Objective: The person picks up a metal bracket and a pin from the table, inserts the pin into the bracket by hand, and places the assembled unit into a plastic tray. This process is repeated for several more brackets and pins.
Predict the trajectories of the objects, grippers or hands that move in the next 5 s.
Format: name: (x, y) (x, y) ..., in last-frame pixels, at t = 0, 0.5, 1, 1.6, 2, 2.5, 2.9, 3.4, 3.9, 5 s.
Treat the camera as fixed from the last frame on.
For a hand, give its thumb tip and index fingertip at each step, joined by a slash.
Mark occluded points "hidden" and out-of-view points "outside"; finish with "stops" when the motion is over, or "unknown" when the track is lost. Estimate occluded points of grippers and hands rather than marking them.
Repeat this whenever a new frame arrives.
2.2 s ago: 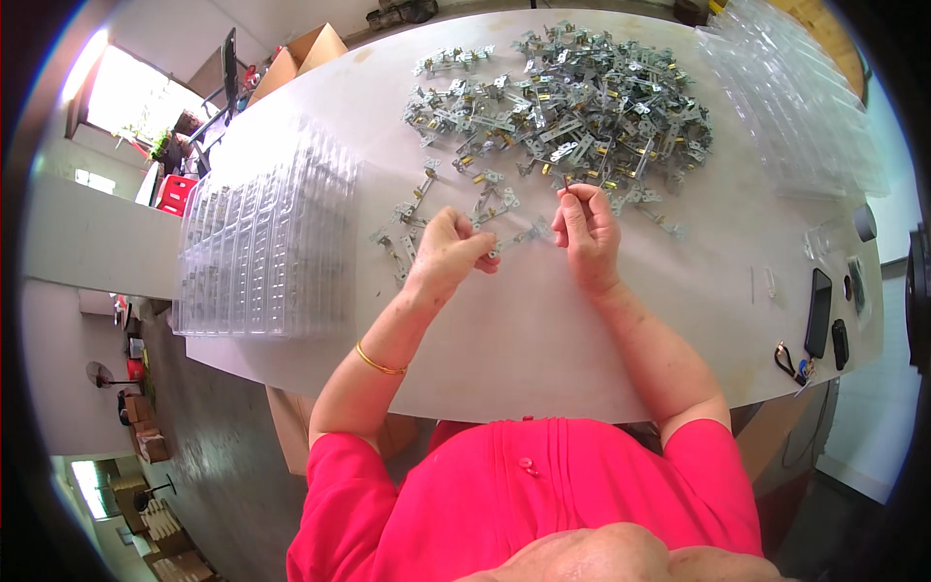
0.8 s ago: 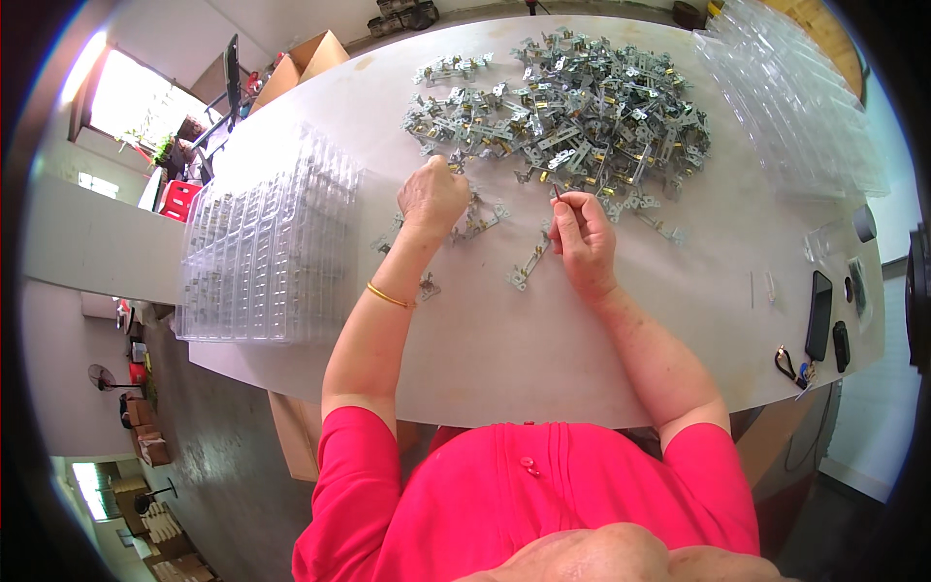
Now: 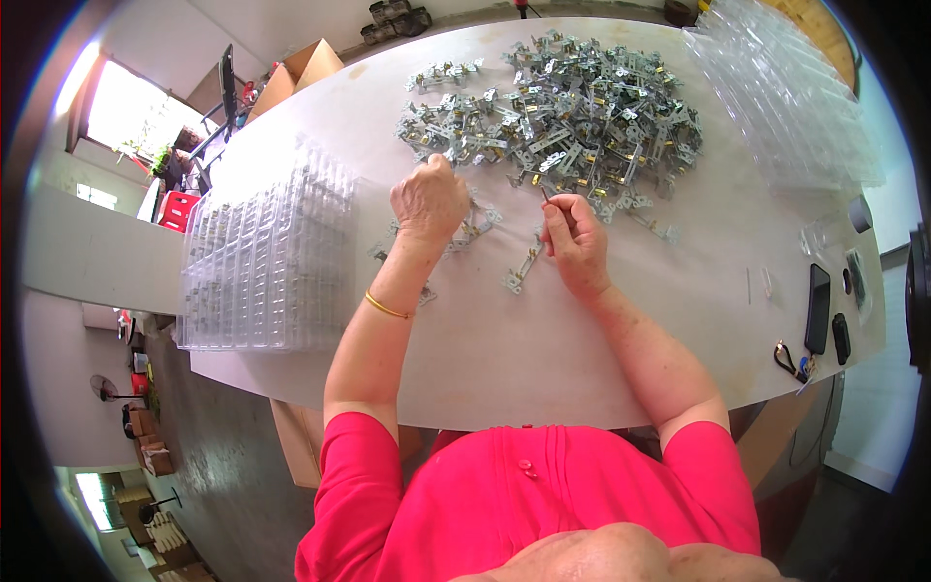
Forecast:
thin dark metal pin: (545, 194) (557, 191) (554, 194) (472, 297) (504, 239) (524, 219) (519, 224) (507, 237) stops
grey metal hinged bracket: (454, 153) (477, 170) (525, 199) stops
grey metal hinged bracket: (381, 256) (381, 256) (381, 256) (375, 264) (371, 263) (483, 273) (478, 252) (469, 249) (468, 252) (453, 245)
left hand: (451, 178)/(439, 181) (483, 177)/(476, 187) (409, 191)/(408, 190) (397, 250)/(375, 256) (381, 253)/(370, 253) (511, 259)/(492, 248) (512, 256)/(492, 241) (501, 254)/(485, 238) (496, 255)/(485, 238) (492, 243)/(483, 234)
right hand: (546, 209)/(545, 208) (556, 205)/(553, 203) (554, 206)/(551, 204) (498, 291)/(491, 285) (516, 246)/(517, 240) (527, 234)/(524, 227) (531, 235)/(529, 227) (520, 247)/(519, 238) (517, 253)/(515, 237) (518, 245)/(521, 244)

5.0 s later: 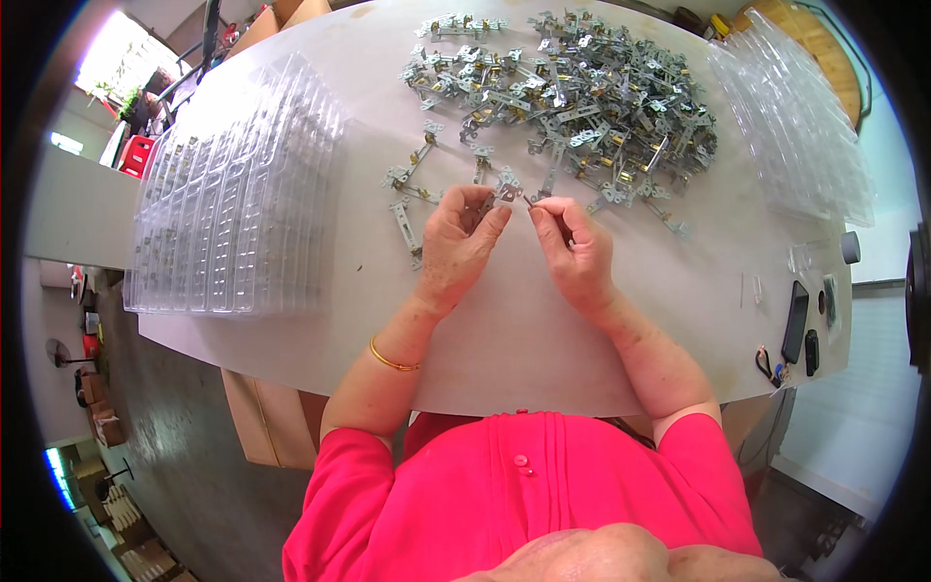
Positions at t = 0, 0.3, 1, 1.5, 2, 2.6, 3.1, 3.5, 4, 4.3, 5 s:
thin dark metal pin: (527, 201) (526, 201) (522, 199) (536, 222) (526, 212) (549, 192) (522, 206) (518, 209) (518, 203) (519, 205) (548, 189)
grey metal hinged bracket: (492, 204) (494, 204) (510, 211) (532, 232) (512, 218) (510, 201) (494, 219) (495, 217) (501, 210) (502, 211) (513, 218)
left hand: (506, 210)/(494, 198) (506, 215)/(495, 198) (508, 221)/(501, 197) (521, 235)/(528, 211) (522, 232)/(518, 205) (507, 209)/(516, 178) (490, 204)/(504, 224) (494, 207)/(503, 231) (498, 214)/(499, 225) (504, 216)/(497, 224) (516, 223)/(511, 228)
right hand: (535, 216)/(538, 215) (535, 214)/(538, 214) (544, 202)/(536, 200) (540, 205)/(536, 211) (533, 222)/(539, 218) (569, 189)/(559, 192) (534, 218)/(536, 218) (531, 219)/(534, 223) (528, 218)/(535, 211) (528, 218)/(535, 202) (548, 203)/(552, 201)

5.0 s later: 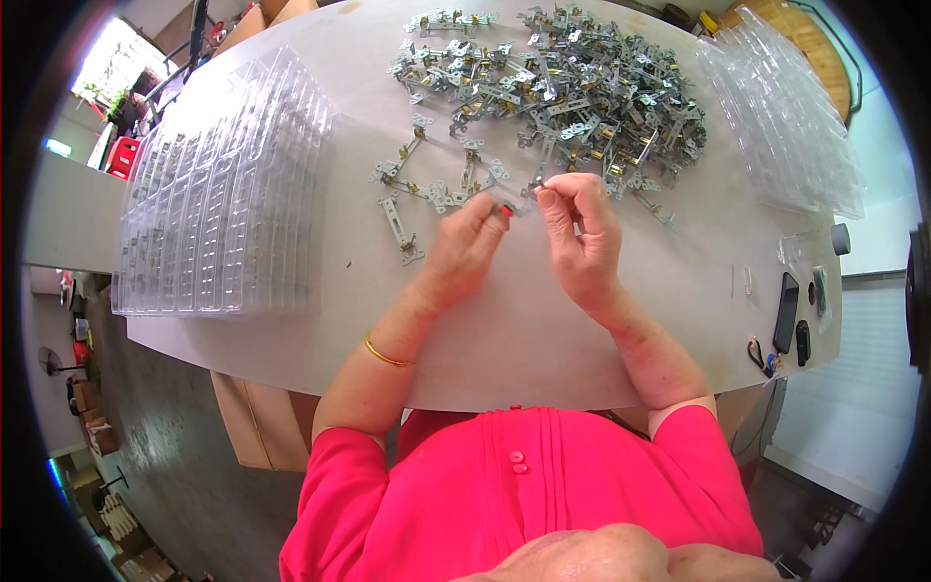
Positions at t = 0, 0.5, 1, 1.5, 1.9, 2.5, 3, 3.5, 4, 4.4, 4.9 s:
thin dark metal pin: (540, 182) (518, 190) (515, 191) (507, 194) (513, 202) (526, 187) (544, 170) (521, 188) (519, 194) (539, 174) (540, 167)
grey metal hinged bracket: (505, 211) (488, 197) (489, 196) (509, 214) (508, 221) (506, 214) (524, 219) (502, 194) (506, 201) (501, 192) (528, 210)
left hand: (507, 217)/(502, 221) (480, 194)/(487, 218) (486, 198)/(490, 224) (504, 214)/(497, 231) (515, 231)/(502, 232) (510, 219)/(492, 228) (523, 235)/(538, 226) (505, 214)/(506, 189) (509, 222)/(505, 188) (498, 208)/(492, 191) (525, 231)/(531, 216)
right hand: (539, 196)/(544, 194) (527, 204)/(529, 205) (526, 203)/(528, 205) (532, 194)/(520, 202) (522, 209)/(517, 209) (532, 199)/(528, 197) (547, 184)/(547, 182) (534, 200)/(535, 195) (533, 204)/(532, 196) (547, 190)/(549, 188) (550, 179)/(548, 176)

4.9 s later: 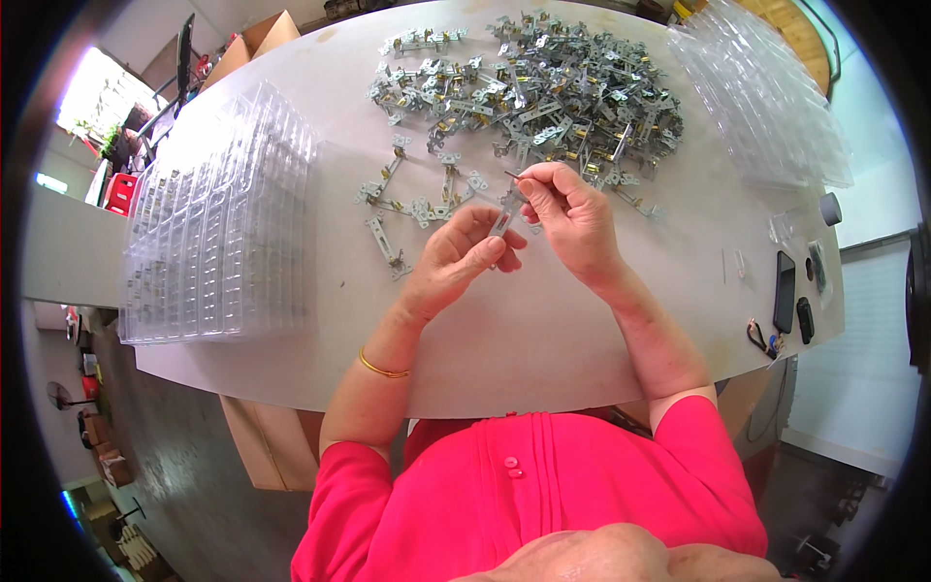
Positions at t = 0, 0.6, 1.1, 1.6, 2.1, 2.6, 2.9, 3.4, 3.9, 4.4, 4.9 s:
thin dark metal pin: (512, 175) (502, 205) (478, 236) (480, 240) (480, 242) (479, 243) (477, 245) (473, 246) (461, 254) (470, 231) (485, 215)
grey metal hinged bracket: (505, 218) (468, 169) (186, 217) (129, 275) (163, 277) (171, 275) (172, 274) hidden hidden hidden hidden
grey metal hinged bracket: (383, 243) (383, 243) (383, 243) (383, 243) (383, 243) (383, 243) (383, 243) (383, 243) (386, 247) (408, 259) (465, 226)
left hand: (502, 239)/(509, 224) (462, 203)/(451, 199) (187, 263)/(187, 254) (136, 288)/(140, 298) (167, 284)/(167, 293) (172, 282)/(168, 289) (172, 282)/(168, 290) (203, 269)/(195, 273) (393, 229)/(362, 235) (408, 223)/(416, 233) (458, 219)/(466, 232)
right hand: (522, 185)/(521, 183) (513, 216)/(511, 213) (490, 239)/(490, 240) (492, 245)/(491, 242) (494, 247)/(492, 243) (492, 248)/(492, 243) (491, 248)/(491, 243) (489, 248)/(490, 244) (479, 260)/(477, 251) (481, 245)/(482, 238) (495, 230)/(495, 226)

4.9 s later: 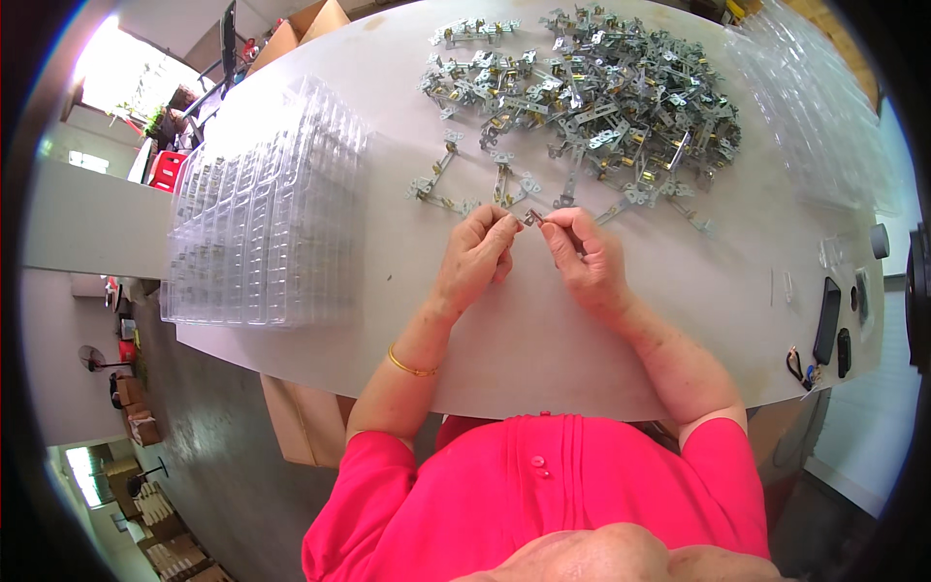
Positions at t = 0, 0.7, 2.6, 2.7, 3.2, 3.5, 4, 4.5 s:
thin dark metal pin: (537, 217) (529, 225) (533, 223) (528, 222) (536, 230) (568, 199) (536, 236) (563, 194)
grey metal hinged bracket: (516, 226) (508, 227) (508, 227) (510, 230) (529, 251) (535, 251) (510, 253) (519, 214)
left hand: (510, 218)/(517, 232) (505, 225)/(504, 232) (500, 223)/(504, 233) (506, 229)/(503, 236) (524, 253)/(518, 254) (526, 244)/(527, 257) (502, 223)/(527, 244) (501, 225)/(520, 195)
right hand: (546, 232)/(547, 228) (541, 241)/(544, 231) (541, 235)/(544, 232) (542, 233)/(541, 229) (545, 228)/(542, 243) (565, 212)/(565, 217) (540, 248)/(544, 240) (571, 205)/(563, 207)

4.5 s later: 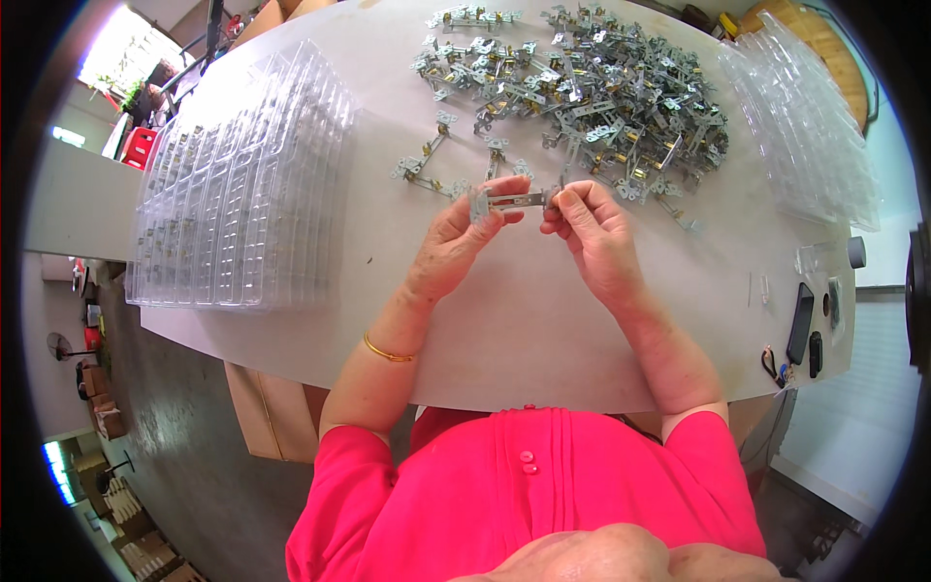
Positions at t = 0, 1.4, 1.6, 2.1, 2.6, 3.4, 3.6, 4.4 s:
thin dark metal pin: (560, 183) (521, 214) (521, 219) (543, 195) (526, 205) (524, 210) (522, 211) (554, 192)
grey metal hinged bracket: (514, 201) (517, 226) (514, 225) (494, 209) (496, 211) (497, 214) (513, 224) (512, 224)
left hand: (497, 210)/(517, 181) (522, 233)/(512, 246) (522, 235)/(506, 243) (485, 203)/(493, 230) (488, 206)/(498, 231) (490, 208)/(490, 235) (506, 224)/(498, 250) (523, 235)/(504, 239)
right hand: (567, 195)/(558, 197) (534, 232)/(539, 215) (533, 232)/(535, 220) (551, 210)/(551, 214) (538, 222)/(538, 220) (538, 220)/(537, 217) (539, 218)/(529, 216) (557, 206)/(555, 202)

